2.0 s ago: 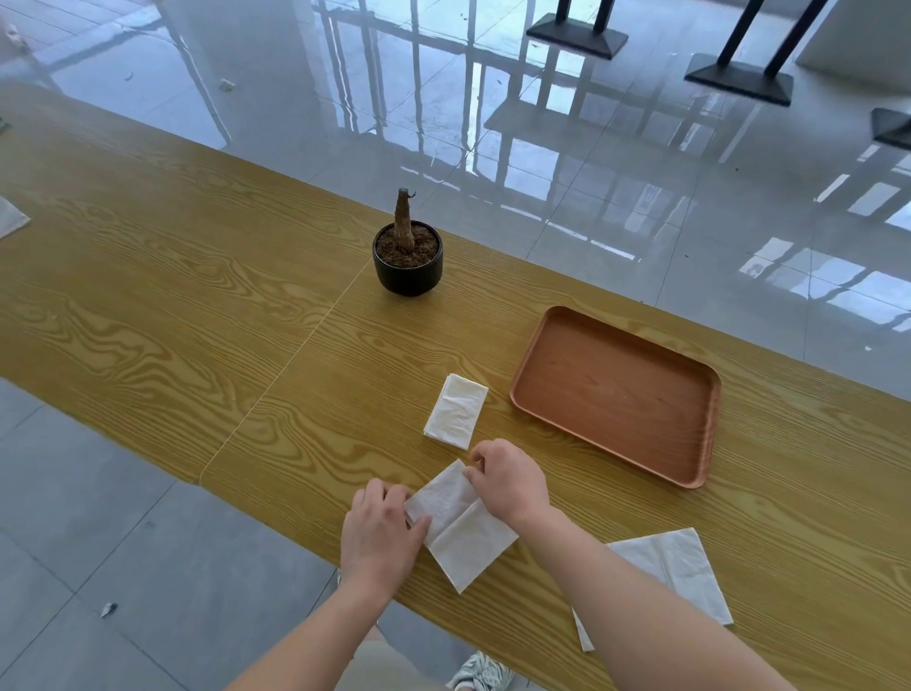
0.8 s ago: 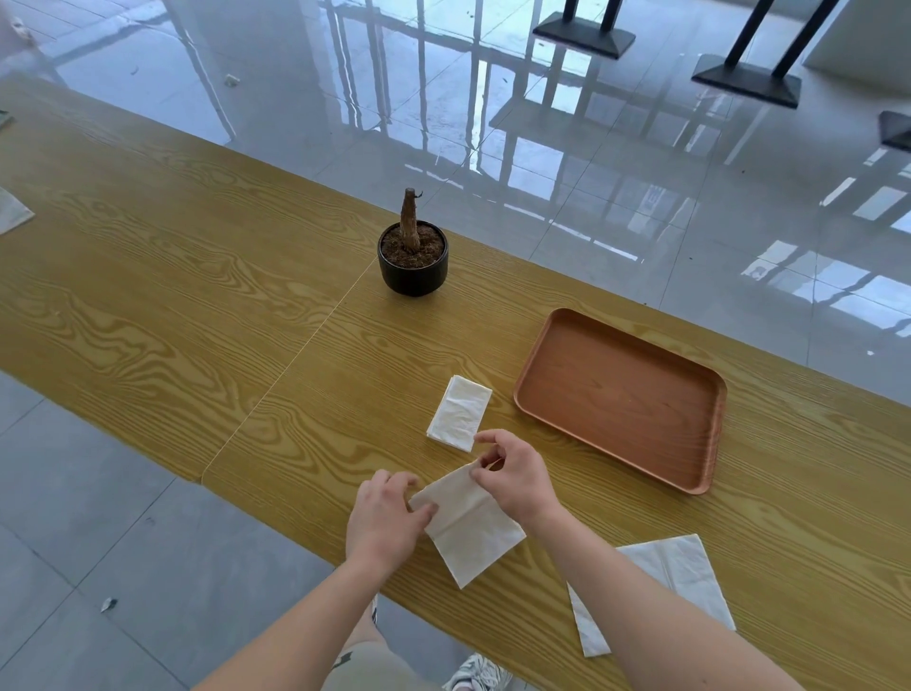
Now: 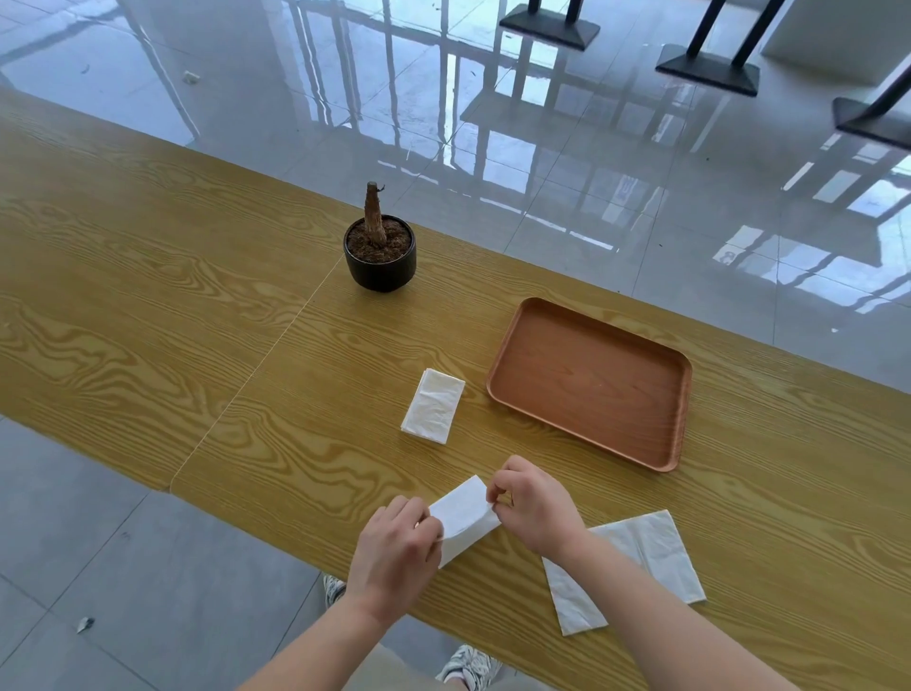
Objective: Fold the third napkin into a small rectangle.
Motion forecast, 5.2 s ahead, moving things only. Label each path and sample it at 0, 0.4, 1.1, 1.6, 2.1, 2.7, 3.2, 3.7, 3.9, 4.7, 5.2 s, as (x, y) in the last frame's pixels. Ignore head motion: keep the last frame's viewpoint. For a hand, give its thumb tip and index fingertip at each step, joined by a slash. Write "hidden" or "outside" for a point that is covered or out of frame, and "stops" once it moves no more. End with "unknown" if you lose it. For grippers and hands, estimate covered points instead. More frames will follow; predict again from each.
white paper napkin: (461, 519) (462, 517) (465, 513) (466, 517) (461, 516) (460, 514) (436, 453) (439, 389) (436, 395) stops
left hand: (427, 545)/(429, 548) (446, 544)/(430, 551) (434, 536)/(426, 548) (426, 518)/(425, 517) (463, 543)/(441, 554) (444, 541)/(434, 543) (416, 476)/(410, 481) (416, 411)/(413, 413) (413, 416)/(410, 418) (417, 422)/(407, 413) (416, 430)/(413, 423)
right hand: (499, 500)/(490, 499) (486, 494)/(487, 495) (493, 504)/(501, 502) (498, 525)/(509, 536) (482, 544)/(489, 561) (472, 551)/(484, 548) (445, 487)/(456, 484) (442, 421)/(451, 421) (438, 428)/(448, 426) (447, 423)/(454, 416) (446, 419)/(449, 405)

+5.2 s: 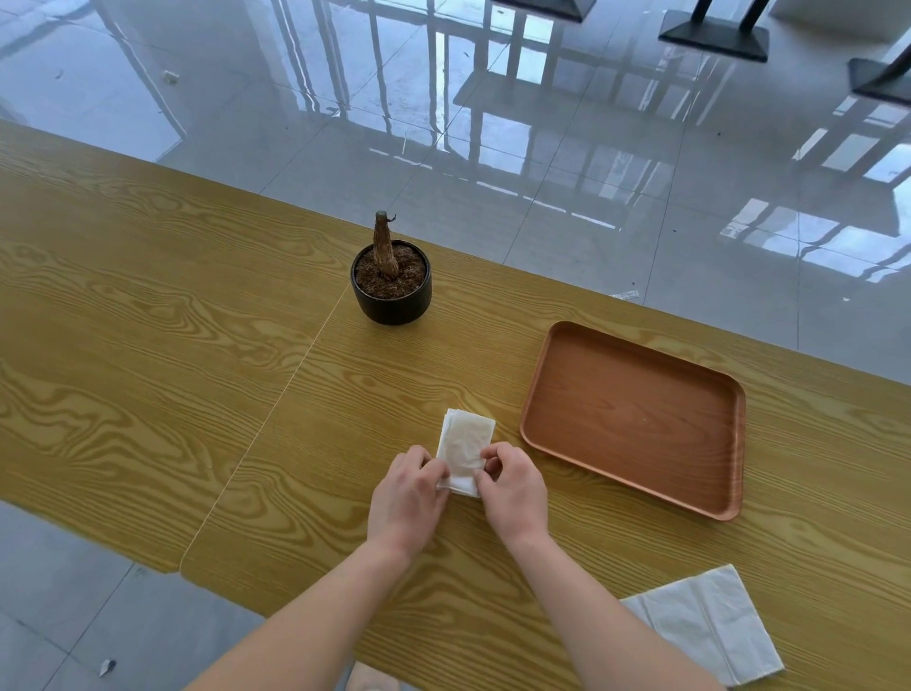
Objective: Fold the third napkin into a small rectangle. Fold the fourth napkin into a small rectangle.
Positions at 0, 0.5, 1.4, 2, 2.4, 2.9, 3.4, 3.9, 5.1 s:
white paper napkin: (702, 630) (702, 630) (677, 638) (609, 601) (589, 588) (578, 580) (581, 579) (576, 568) (573, 563)
left hand: (447, 486)/(442, 478) (452, 484)/(447, 475) (643, 656)/(611, 612) (554, 560)/(554, 534) (550, 626)/(547, 593) (595, 685)/(586, 641) (577, 673)/(571, 675) (594, 647)/(578, 627) (555, 613)/(545, 614)
right hand: (479, 472)/(480, 454) (495, 479)/(500, 471) (746, 642)/(759, 614) (653, 656)/(676, 618) (657, 607)/(672, 571) (634, 653)/(646, 627) (655, 660)/(654, 615) (615, 603)/(619, 613) (617, 598)/(623, 599)

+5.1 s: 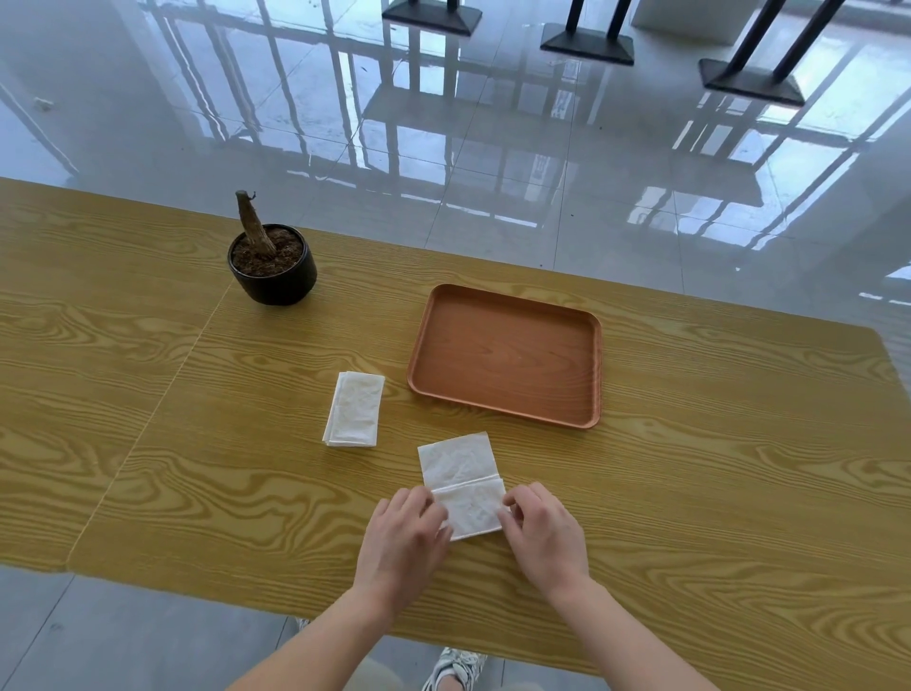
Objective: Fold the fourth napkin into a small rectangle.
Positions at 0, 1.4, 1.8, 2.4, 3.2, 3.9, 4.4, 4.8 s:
white paper napkin: (463, 487) (467, 487) (471, 505) (469, 508) (467, 508) (468, 509) (471, 519) (470, 499)
left hand: (445, 529)/(436, 531) (430, 454)/(428, 457) (431, 486)/(431, 487) (423, 533)/(430, 529) (445, 537)/(439, 498) (442, 532)/(418, 483) (441, 530)/(418, 490) (434, 506)/(417, 488)
right hand: (500, 507)/(506, 507) (491, 454)/(490, 416) (502, 475)/(497, 474) (515, 505)/(502, 503) (490, 502)/(484, 485) (493, 497)/(493, 478) (494, 492)/(495, 490) (499, 489)/(503, 495)

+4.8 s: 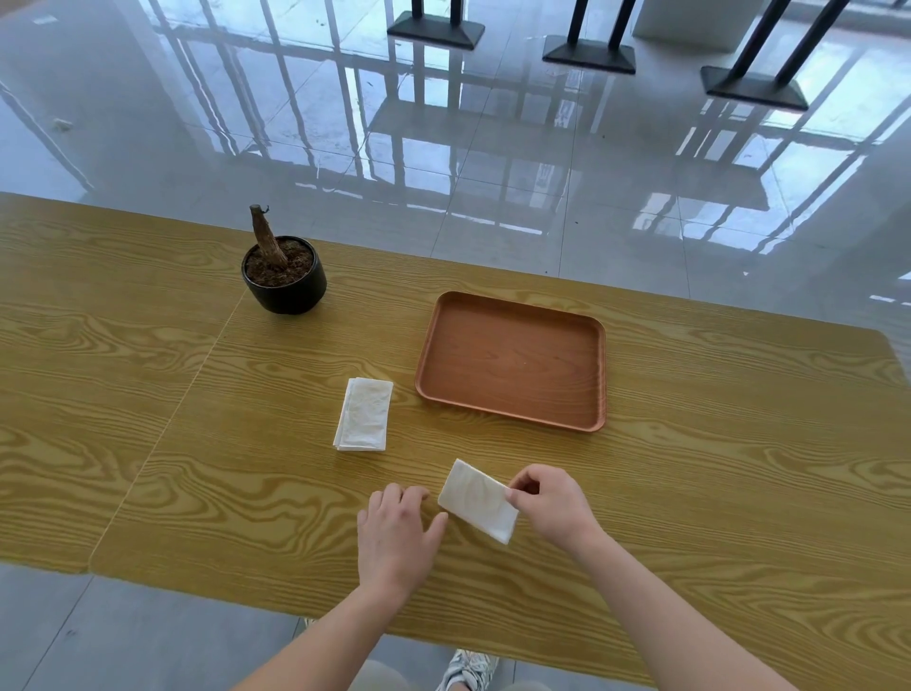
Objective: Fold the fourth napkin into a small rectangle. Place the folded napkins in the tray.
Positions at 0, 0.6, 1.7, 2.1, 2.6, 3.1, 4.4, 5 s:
white paper napkin: (478, 502) (477, 466) (364, 412) (361, 410) (363, 408) (365, 412) (345, 425) (348, 439)
stack of folded white napkins: (363, 416) (363, 416) (363, 416) (363, 416) (363, 416) (363, 416) (346, 427) (349, 440)
left hand: (443, 509)/(426, 491) (474, 496)/(467, 496) (345, 426)/(344, 427) (341, 417)/(342, 422) (344, 419)/(344, 421) (341, 425)/(333, 419) (329, 441)/(322, 447) (327, 444)/(318, 448)
right hand: (507, 492)/(511, 497) (503, 477)/(505, 482) (380, 435)/(387, 440) (372, 432)/(379, 437) (375, 429)/(382, 434) (384, 420)/(391, 425) (373, 410)/(385, 408) (375, 428)/(385, 431)

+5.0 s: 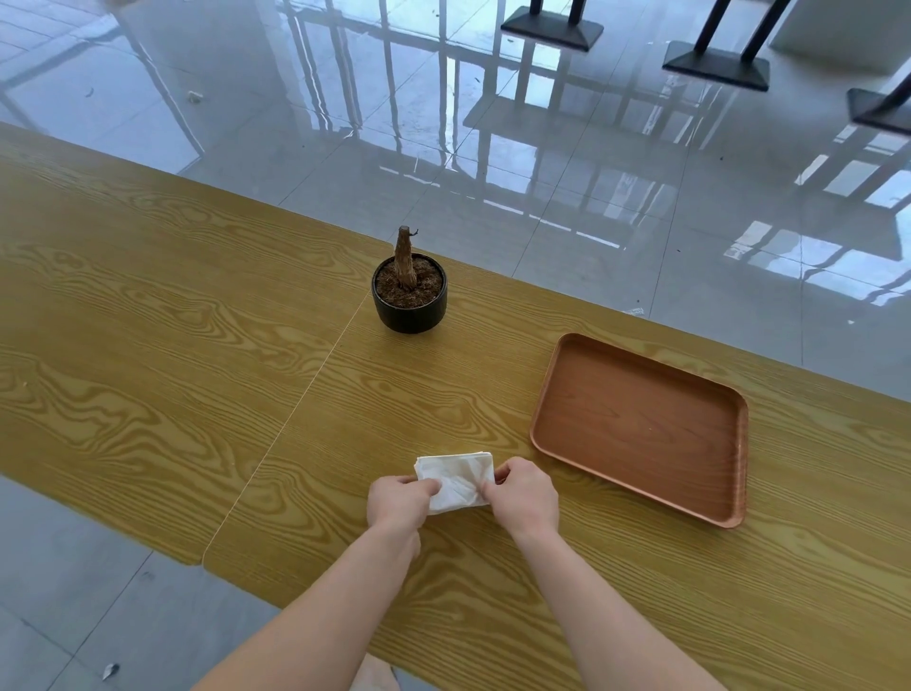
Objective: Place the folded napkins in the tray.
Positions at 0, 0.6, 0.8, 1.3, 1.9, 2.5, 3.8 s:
white paper napkin: (455, 480) (474, 472) (498, 465) (598, 461) (602, 389) (601, 386) (603, 364)
stack of folded white napkins: (455, 482) (473, 472) (496, 464) (591, 459) (597, 391) (595, 389) (598, 367)
left hand: (435, 483)/(423, 482) (451, 477)/(445, 464) (472, 466)/(468, 456) (573, 456)/(567, 445) (577, 383)/(571, 373) (574, 403)/(572, 385) (570, 383)/(572, 384)
right hand: (484, 474)/(493, 479) (490, 487)/(495, 494) (518, 490)/(524, 492) (624, 481)/(640, 483) (629, 404)/(638, 404) (611, 418)/(638, 410) (617, 391)/(627, 386)

